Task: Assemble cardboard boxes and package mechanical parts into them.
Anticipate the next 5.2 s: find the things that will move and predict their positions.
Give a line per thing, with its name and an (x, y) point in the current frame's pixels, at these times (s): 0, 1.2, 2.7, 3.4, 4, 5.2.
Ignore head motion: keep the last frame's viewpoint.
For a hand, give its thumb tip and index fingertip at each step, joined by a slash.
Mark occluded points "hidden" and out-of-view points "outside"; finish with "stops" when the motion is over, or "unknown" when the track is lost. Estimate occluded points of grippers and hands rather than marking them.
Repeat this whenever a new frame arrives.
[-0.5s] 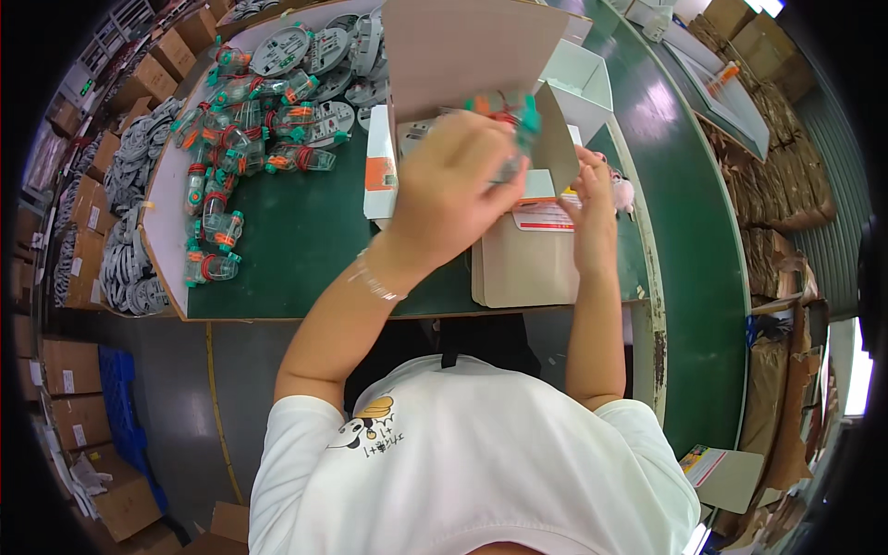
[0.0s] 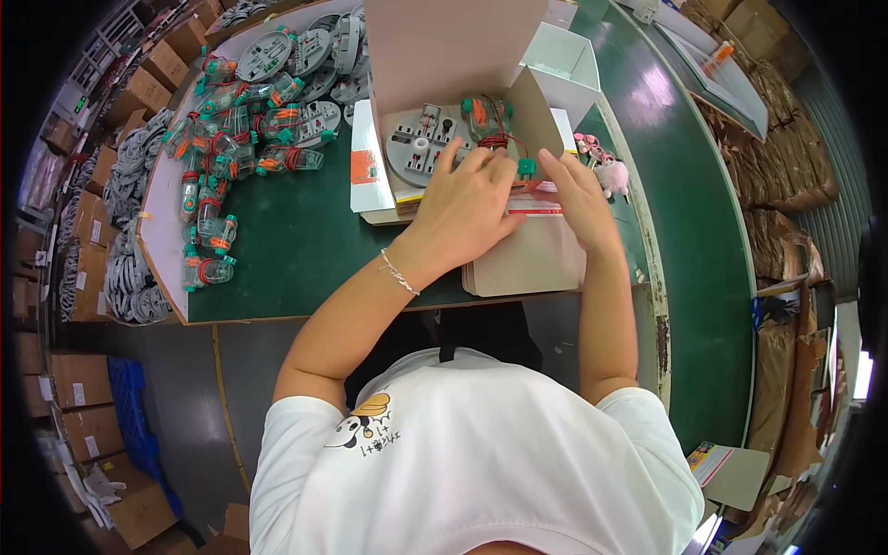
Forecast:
open printed cardboard box with parts: (465, 133) (722, 238) (708, 261) stops
white printed folding carton: (369, 164) (465, 159) (416, 116) (466, 144) (451, 137) (460, 145)
left hand: (515, 207)/(507, 173) (394, 185)/(354, 159) (386, 185)/(333, 107) (406, 191)/(430, 153) (412, 170)/(401, 118) (438, 191)/(421, 103)
right hand: (541, 156)/(530, 160) (717, 275)/(705, 284) (542, 164)/(557, 176) (537, 179)/(568, 105) (528, 170)/(500, 114) (459, 131)/(460, 110)

